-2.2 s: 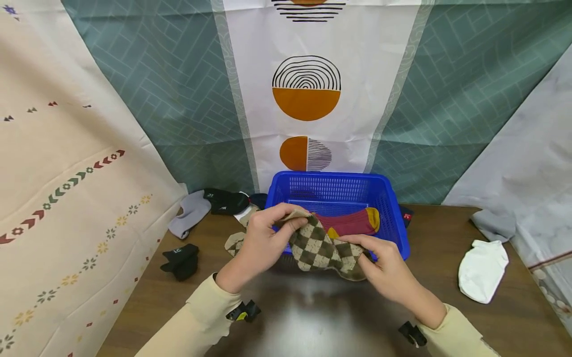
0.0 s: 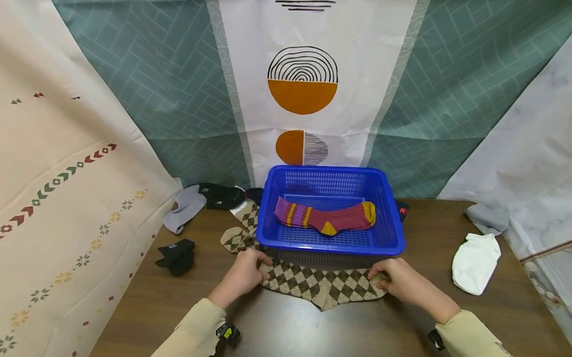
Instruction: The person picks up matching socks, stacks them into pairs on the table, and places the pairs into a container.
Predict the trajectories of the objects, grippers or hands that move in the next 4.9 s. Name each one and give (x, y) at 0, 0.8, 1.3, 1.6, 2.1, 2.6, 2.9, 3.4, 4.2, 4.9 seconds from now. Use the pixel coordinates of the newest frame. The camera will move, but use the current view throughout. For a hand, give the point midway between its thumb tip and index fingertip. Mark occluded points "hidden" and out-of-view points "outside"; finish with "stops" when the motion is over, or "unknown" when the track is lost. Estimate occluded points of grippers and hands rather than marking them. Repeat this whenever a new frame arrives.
beige and brown argyle sock: (244, 233) (244, 233) (244, 233) (244, 233) (244, 233) (253, 230) (251, 222) (243, 208) (319, 240) (339, 223)
left hand: (268, 270) (275, 271) (274, 274) (274, 274) (251, 231) (260, 233) (257, 236) (231, 204) (308, 203) (310, 207)
right hand: (371, 283) (366, 282) (367, 282) (367, 283) (374, 283) (379, 278) (370, 279) (355, 278) (323, 232) (332, 224)

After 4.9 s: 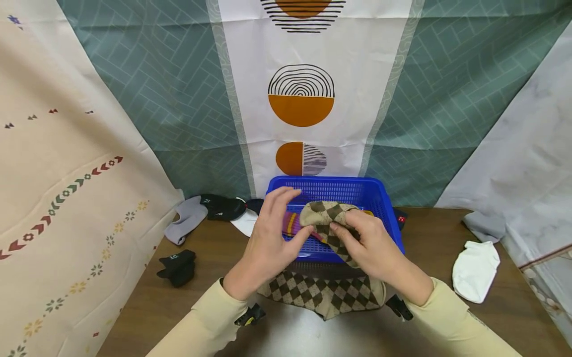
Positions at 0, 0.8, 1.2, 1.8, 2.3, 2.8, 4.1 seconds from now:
beige and brown argyle sock: (329, 223) (328, 239) (330, 233) (325, 232) (327, 231) (329, 229) (331, 269)
left hand: (309, 214) (299, 247) (284, 234) (261, 227) (256, 218) (246, 223) (262, 250)
right hand: (330, 231) (344, 239) (368, 229) (385, 223) (397, 228) (387, 230) (385, 271)

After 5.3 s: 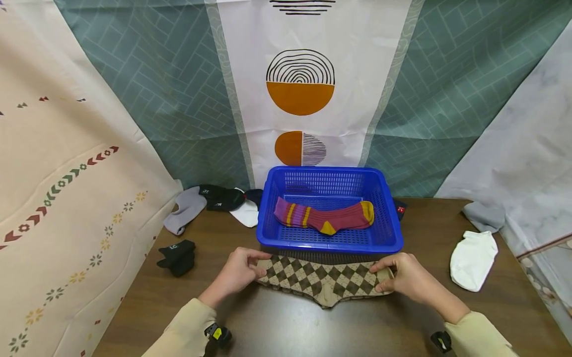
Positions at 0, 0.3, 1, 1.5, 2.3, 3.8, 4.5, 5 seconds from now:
beige and brown argyle sock: (325, 280) (325, 280) (324, 281) (324, 280) (323, 282) (323, 285) (325, 295) (328, 294)
left hand: (266, 266) (267, 267) (268, 267) (271, 265) (280, 279) (266, 271) stops
right hand: (372, 281) (370, 281) (370, 282) (364, 278) (357, 282) (368, 279) (365, 291) (375, 293)

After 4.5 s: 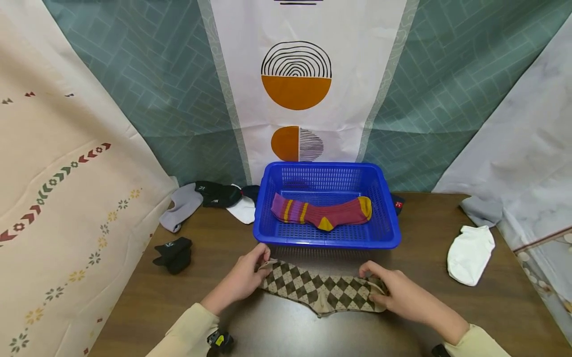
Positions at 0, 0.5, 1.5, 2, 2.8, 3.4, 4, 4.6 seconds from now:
beige and brown argyle sock: (323, 292) (325, 292) (330, 202) (326, 200) (325, 211) stops
left hand: (265, 266) (264, 266) (264, 189) (273, 190) (279, 199) (284, 192) (283, 208) (284, 213)
right hand: (362, 288) (372, 290) (387, 202) (372, 197) (364, 205) (360, 199) (357, 219) (351, 220)

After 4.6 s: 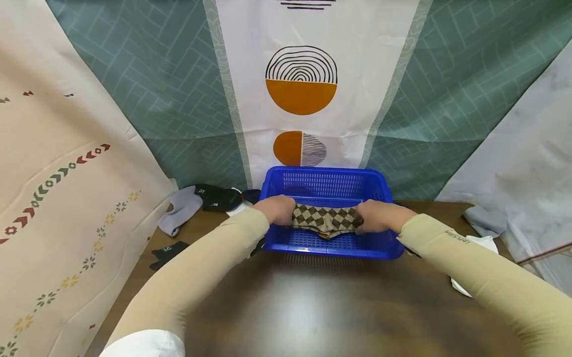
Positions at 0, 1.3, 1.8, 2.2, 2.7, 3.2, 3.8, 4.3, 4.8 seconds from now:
navy COTTON sock with red trim: hidden (401, 210) (401, 210) (401, 210) hidden hidden (410, 216) (368, 222) (322, 243)
left hand: (285, 219) (308, 278) (303, 279) (298, 278) (299, 284) (301, 287) (302, 286) (311, 265) (329, 259)
right hand: (354, 227) (335, 288) (371, 237) (402, 192) unknown

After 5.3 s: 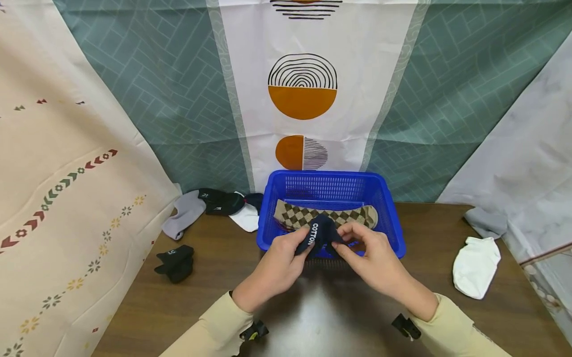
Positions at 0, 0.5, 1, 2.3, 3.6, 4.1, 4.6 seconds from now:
navy COTTON sock with red trim: (322, 233) (318, 232) (334, 251) (326, 234) (314, 252) (319, 289) (320, 290)
left hand: (314, 241) (305, 230) (328, 248) (308, 235) (264, 243) (275, 287) (279, 294)
right hand: (332, 243) (337, 239) (327, 246) (331, 233) (365, 266) (368, 307) (368, 301)

